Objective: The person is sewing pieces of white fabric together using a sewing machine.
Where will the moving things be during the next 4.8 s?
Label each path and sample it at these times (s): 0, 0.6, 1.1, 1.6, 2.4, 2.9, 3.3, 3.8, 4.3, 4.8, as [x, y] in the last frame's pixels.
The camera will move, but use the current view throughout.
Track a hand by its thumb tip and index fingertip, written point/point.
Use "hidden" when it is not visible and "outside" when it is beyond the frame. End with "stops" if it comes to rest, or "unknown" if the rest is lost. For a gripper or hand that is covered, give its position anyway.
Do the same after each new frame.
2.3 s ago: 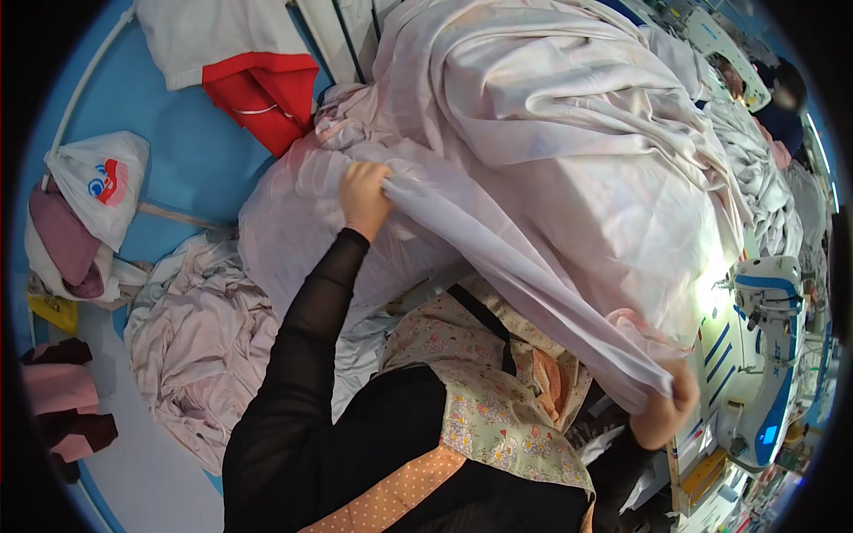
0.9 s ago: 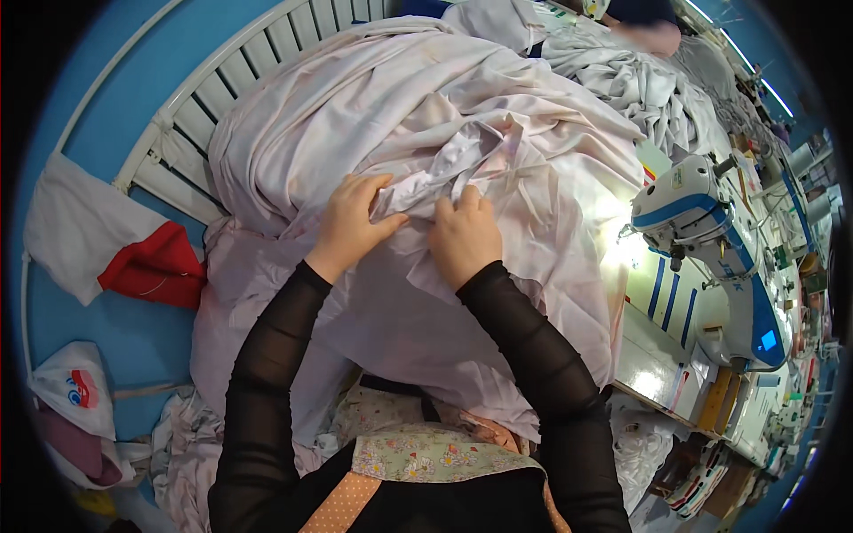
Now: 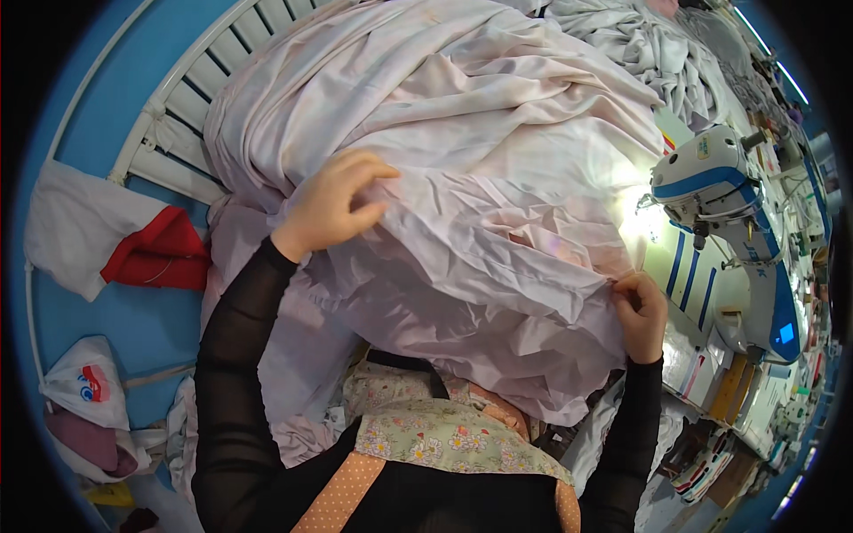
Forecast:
pale pink-white fabric sheet: [446, 220] [480, 240] [489, 277] [505, 336] [511, 302] [477, 275] [469, 276] [470, 274] [475, 290] [469, 304]
left hand: [380, 205]/[391, 174] [417, 264]/[415, 255] [346, 297]/[338, 293] [250, 345]/[237, 334] [301, 300]/[289, 302] [479, 354]/[489, 325] [526, 381]/[537, 376] [511, 367]/[519, 360] [398, 317]/[409, 314] [315, 357]/[308, 331]
right hand: [620, 294]/[619, 288] [617, 307]/[620, 297] [559, 379]/[561, 374] [598, 414]/[602, 413] [605, 408]/[611, 413] [557, 384]/[567, 388] [551, 384]/[564, 376] [521, 386]/[534, 363] [501, 387]/[509, 378] [490, 393]/[481, 380]

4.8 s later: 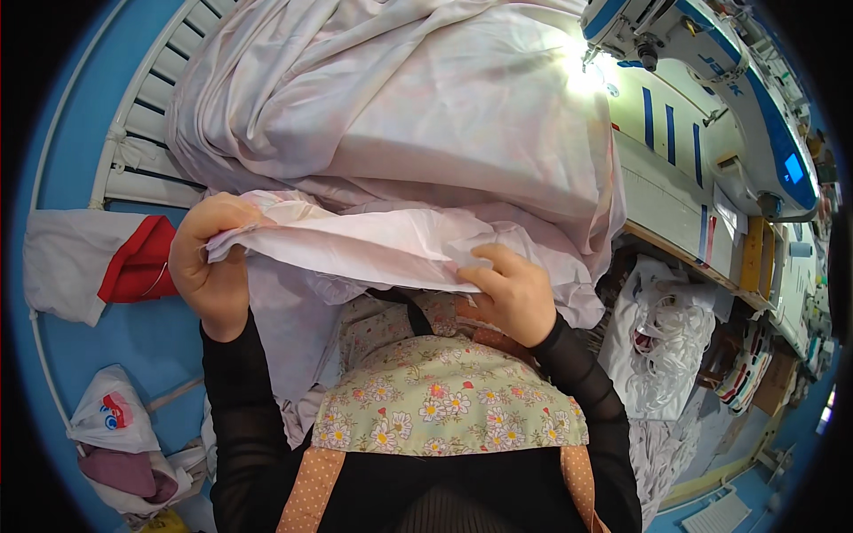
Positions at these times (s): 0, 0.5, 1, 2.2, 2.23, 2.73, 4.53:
pale pink-white fabric sheet: [413, 173] [408, 173] [408, 162] [408, 157] [410, 156] [325, 207] [357, 117]
left hand: [248, 242]/[241, 220] [210, 243]/[207, 228] [217, 217]/[216, 208] [458, 262]/[476, 240] [453, 263]/[472, 241] [84, 395]/[79, 385] [417, 204]/[436, 186]
right hand: [483, 292]/[466, 276] [513, 269]/[491, 247] [540, 266]/[533, 256] [491, 248]/[491, 242] [486, 251]/[485, 245] [412, 270]/[400, 231] [656, 268]/[641, 247]

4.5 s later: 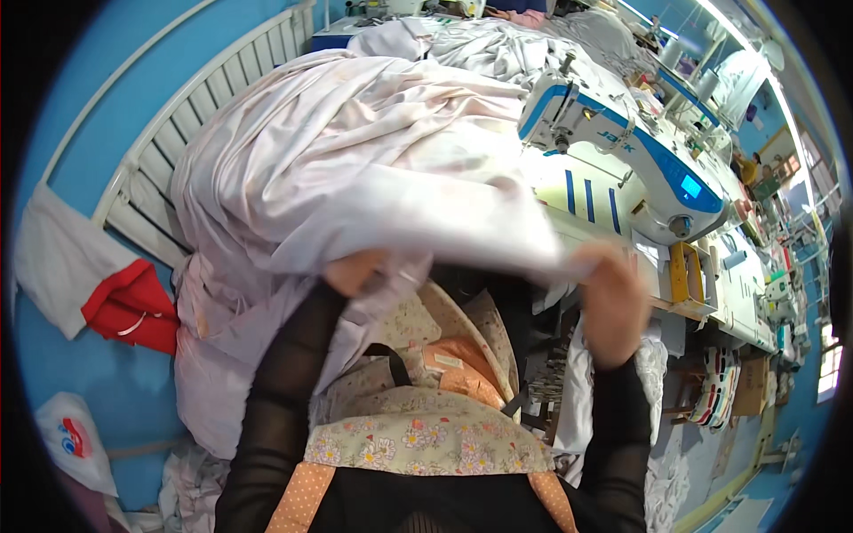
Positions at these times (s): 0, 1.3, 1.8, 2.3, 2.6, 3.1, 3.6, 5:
pale pink-white fabric sheet: [373, 193] [445, 207] [436, 203] [448, 193] [452, 187] [458, 177] [441, 177] [382, 169]
left hand: [403, 269]/[415, 260] [374, 142]/[370, 138] [376, 156]/[369, 154] [392, 139]/[381, 140] [401, 124]/[389, 125] [411, 103]/[398, 102] [396, 88]/[387, 88] [279, 323]/[271, 290]
right hand: [579, 270]/[565, 258] [510, 363]/[502, 359] [492, 348]/[486, 344] [502, 328]/[494, 319] [510, 319]/[497, 305] [518, 267]/[509, 251] [527, 219]/[515, 212] [477, 185]/[453, 172]

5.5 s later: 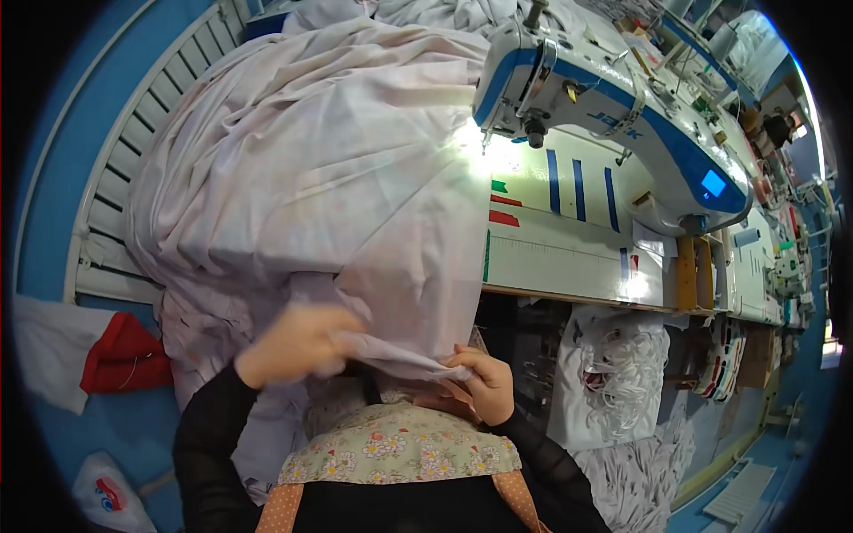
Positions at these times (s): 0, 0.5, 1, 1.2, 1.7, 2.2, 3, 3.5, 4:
pale pink-white fabric sheet: [353, 213] [373, 193] [382, 184] [381, 180] [389, 169] [323, 153] [177, 323] [185, 335] [191, 336]
left hand: [346, 350]/[350, 328] [313, 168]/[305, 167] [326, 131]/[315, 132] [331, 116]/[319, 117] [338, 84]/[329, 84] [174, 80]/[176, 78] [143, 455]/[132, 442] [184, 463]/[167, 459] [214, 496]/[191, 487]
right hand: [462, 369]/[449, 366] [453, 361]/[446, 356] [467, 347]/[452, 339] [466, 342]/[454, 329] [479, 293]/[465, 271] [480, 222]/[477, 216] [299, 305]/[289, 301] [307, 326]/[298, 318] [328, 324]/[317, 320]

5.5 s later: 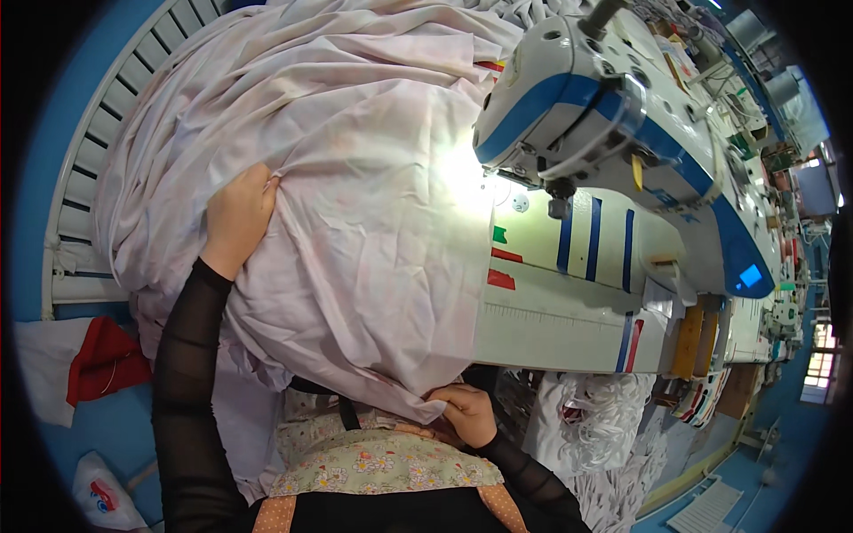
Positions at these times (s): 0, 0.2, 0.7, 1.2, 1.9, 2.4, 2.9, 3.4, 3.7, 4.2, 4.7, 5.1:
pale pink-white fabric sheet: [353, 227] [355, 218] [364, 215] [364, 193] [203, 204] [134, 371] [150, 470] [251, 454] [305, 289] [346, 219] [369, 219] [370, 209]
left hand: [277, 180]/[262, 185] [284, 159]/[269, 164] [306, 106]/[293, 109] [322, 67]/[309, 69] [70, 154]/[81, 141] [83, 442]/[79, 448] outside outside [281, 270]/[264, 251] [283, 101]/[279, 98] [468, 125]/[462, 118] [471, 99]/[454, 98]
right hand: [438, 402]/[431, 396] [441, 395]/[433, 390] [457, 402]/[441, 390] [478, 339]/[460, 318] [494, 237]/[491, 234] [350, 266]/[318, 251] [299, 461]/[252, 465] [414, 491]/[400, 494] [428, 440]/[425, 431] [416, 407]/[409, 398] [421, 404]/[411, 392] [430, 399]/[422, 386]

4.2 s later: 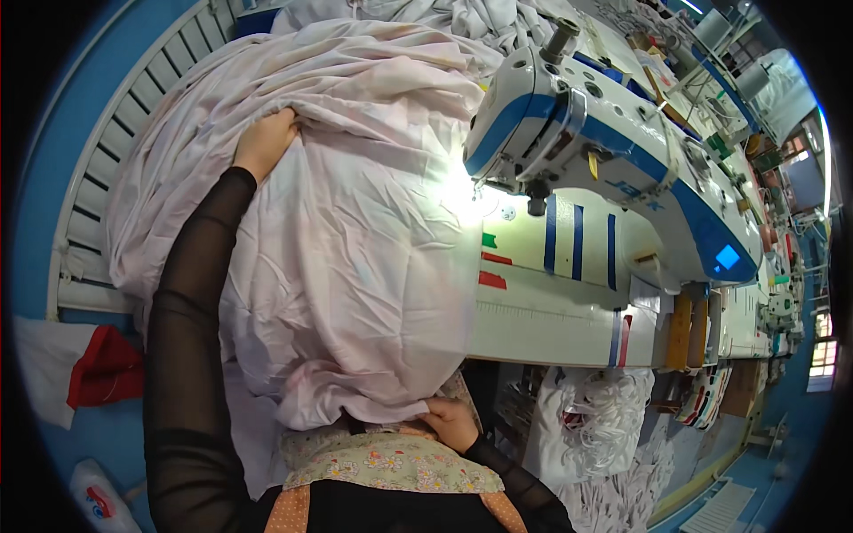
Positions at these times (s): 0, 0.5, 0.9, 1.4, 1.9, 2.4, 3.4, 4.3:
pale pink-white fabric sheet: [353, 233] [375, 233] [375, 224] [375, 233] [394, 214] [389, 212] [347, 218] [276, 238]
left hand: [296, 124]/[292, 121] [462, 146]/[457, 140] [464, 123]/[449, 122] [464, 142]/[454, 136] [462, 106]/[455, 96] [455, 75]/[440, 78] [356, 166]/[371, 127] [300, 353]/[288, 335]
right hand: [419, 414]/[413, 405] [424, 412]/[415, 400] [433, 406]/[425, 392] [446, 400]/[432, 382] [455, 395]/[449, 387] [465, 342]/[457, 332] [478, 321]/[466, 310] [348, 334]/[326, 319]

